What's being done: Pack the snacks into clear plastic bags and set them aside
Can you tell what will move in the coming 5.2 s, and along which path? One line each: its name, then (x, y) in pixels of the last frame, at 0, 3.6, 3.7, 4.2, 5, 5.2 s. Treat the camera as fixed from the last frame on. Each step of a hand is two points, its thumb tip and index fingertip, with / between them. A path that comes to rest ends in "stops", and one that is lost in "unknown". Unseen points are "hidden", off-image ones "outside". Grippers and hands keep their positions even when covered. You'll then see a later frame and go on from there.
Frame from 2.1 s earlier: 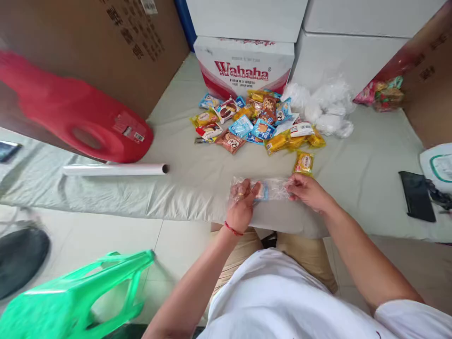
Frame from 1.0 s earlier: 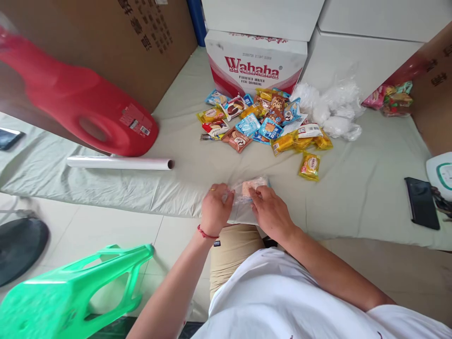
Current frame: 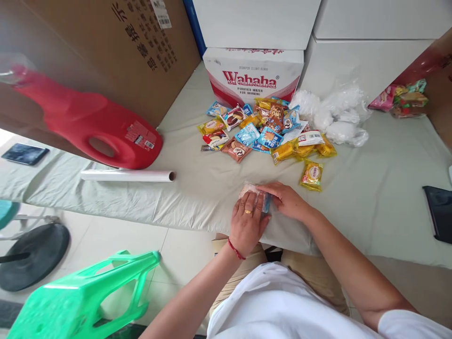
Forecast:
snack packets wrapped in clear plastic: (257, 198) hidden (404, 109) stops
clear plastic sheet: hidden (355, 129) (355, 130) (360, 124) (277, 211) (254, 211)
small crumpled clear plastic wad: hidden (363, 141) (363, 141) (363, 141) (363, 141) (372, 144)
left hand: (268, 215)/(264, 195) (206, 213)/(213, 218) (206, 213)/(213, 217) (206, 214)/(213, 217) (272, 210)/(272, 204) (248, 209)/(249, 205)
right hand: (273, 200)/(253, 191) (358, 104)/(355, 115) (353, 116)/(358, 121) (355, 113)/(359, 116) (292, 194)/(290, 195) (360, 152)/(362, 146)

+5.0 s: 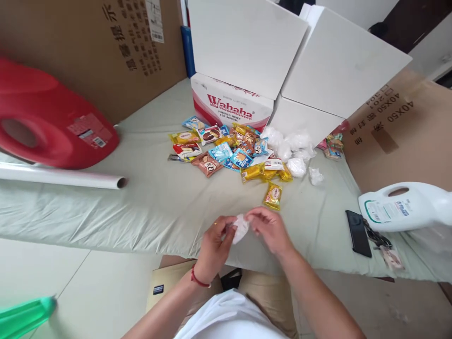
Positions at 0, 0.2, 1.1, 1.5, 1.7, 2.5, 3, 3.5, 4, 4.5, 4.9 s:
clear plastic sheet: (240, 228) (217, 228) (213, 226) (232, 224) (231, 226) (247, 228) (244, 229) (237, 221) (233, 213) (237, 224) (241, 224)
left hand: (235, 226)/(236, 221) (212, 225)/(213, 222) (206, 227)/(199, 229) (224, 227)/(226, 228) (214, 224)/(217, 227) (214, 231)/(209, 217) (230, 221)/(228, 227) (214, 217)/(212, 224) (215, 217)/(211, 223) (212, 218)/(209, 225) (199, 217)/(194, 225)
right hand: (255, 211)/(254, 212) (307, 181)/(309, 176) (264, 208)/(260, 206) (232, 231)/(230, 224) (237, 227)/(237, 227) (262, 213)/(264, 218) (271, 210)/(265, 214) (259, 217)/(264, 211) (230, 241)/(225, 241) (254, 226)/(255, 225) (272, 247)/(274, 255)

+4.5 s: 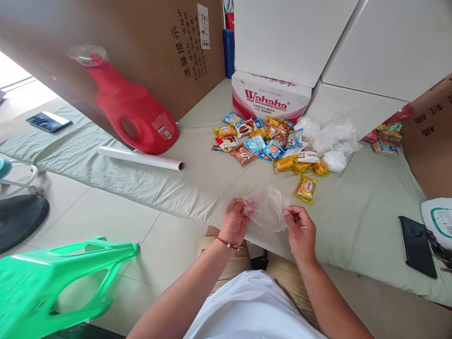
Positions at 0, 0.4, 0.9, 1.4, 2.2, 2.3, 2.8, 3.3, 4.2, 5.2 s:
clear plastic sheet: (268, 208) (271, 209) (267, 208) (263, 198) (256, 201) (259, 201) (260, 199) (258, 217) (266, 219) (262, 214)
left hand: (247, 199)/(243, 205) (235, 197)/(231, 204) (238, 180)/(233, 182) (256, 201)/(259, 199) (269, 200)/(264, 206) (269, 200)/(264, 206) (247, 194)/(242, 201) (221, 192)/(218, 196) (248, 216)/(248, 216) (235, 212)/(241, 198)
right hand: (285, 211)/(285, 211) (301, 234)/(303, 244) (290, 194)/(290, 189) (286, 209)/(280, 206) (266, 222)/(262, 221) (277, 206)/(273, 211) (277, 196)/(278, 198) (297, 201)/(299, 205) (296, 206)/(296, 209) (276, 234)/(275, 230)

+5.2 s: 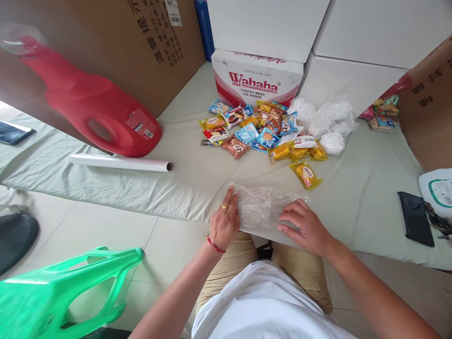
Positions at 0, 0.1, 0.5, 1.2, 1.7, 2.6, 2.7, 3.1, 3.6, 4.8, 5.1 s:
clear plastic sheet: (263, 207) (261, 208) (257, 205) (252, 200) (263, 198) (256, 191) (257, 191) (257, 191) (256, 191) (270, 218) (253, 207)
left hand: (235, 208)/(239, 193) (232, 209)/(237, 193) (230, 210)/(233, 195) (228, 211)/(232, 196) (225, 213)/(235, 198) (228, 207)/(223, 180) (228, 207)/(223, 180) (226, 212)/(224, 180) (226, 200)/(227, 203) (215, 192)/(214, 198) (197, 211)/(200, 218)
right hand: (279, 227)/(277, 222) (271, 228)/(267, 212) (277, 202)/(272, 204) (270, 195)/(264, 196) (262, 162)/(264, 163) (281, 181)/(271, 169) (278, 178)/(266, 164) (255, 156)/(257, 159) (251, 145)/(257, 146) (286, 170)/(290, 174) (252, 164)/(256, 166)

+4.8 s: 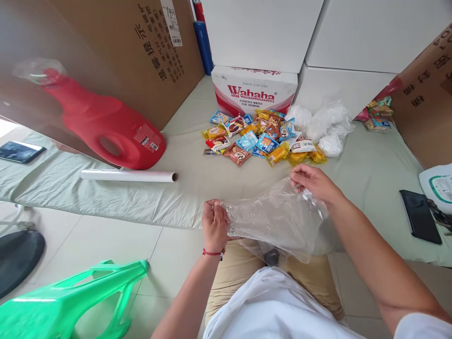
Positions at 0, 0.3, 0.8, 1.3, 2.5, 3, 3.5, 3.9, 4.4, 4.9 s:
clear plastic sheet: (275, 221) (258, 212) (245, 210) (252, 209) (257, 195) (256, 193) (263, 199) (268, 205) (261, 207) (261, 207)
left hand: (220, 199)/(220, 205) (204, 218)/(207, 225) (191, 237)/(187, 232) (233, 190)/(233, 191) (220, 170)/(222, 174) (212, 175)/(213, 180) (228, 183)/(229, 183) (243, 183)/(238, 171) (241, 185)/(235, 171) (239, 183)/(235, 171)
right hand: (288, 174)/(292, 178) (255, 169)/(259, 171) (237, 169)/(238, 172) (242, 170)/(246, 170) (276, 151)/(276, 143) (236, 248)/(224, 229) (241, 253)/(229, 234) (249, 275)/(236, 257) (279, 190)/(279, 177) (277, 156)/(265, 150)

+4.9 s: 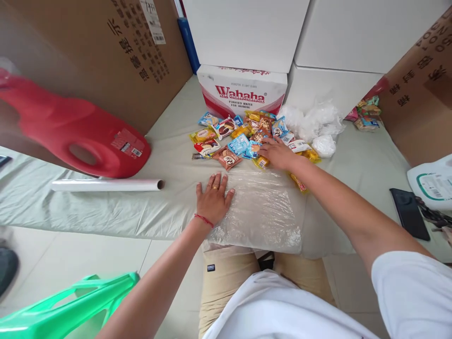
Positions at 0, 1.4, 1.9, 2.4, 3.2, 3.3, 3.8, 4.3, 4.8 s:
brown and black snack bar: hidden (270, 135) (275, 130) (242, 199) (246, 200) stops
brown and black snack bar: hidden hidden hidden hidden hidden hidden (263, 125) (244, 190) (241, 198)
right hand: (270, 158)/(257, 153) (265, 141)/(263, 138) (276, 129)/(273, 125) (247, 195)/(242, 187) (265, 145)/(264, 143) (269, 127)/(272, 127) (263, 127)/(266, 119) (241, 195)/(237, 186) (240, 207)/(233, 199)

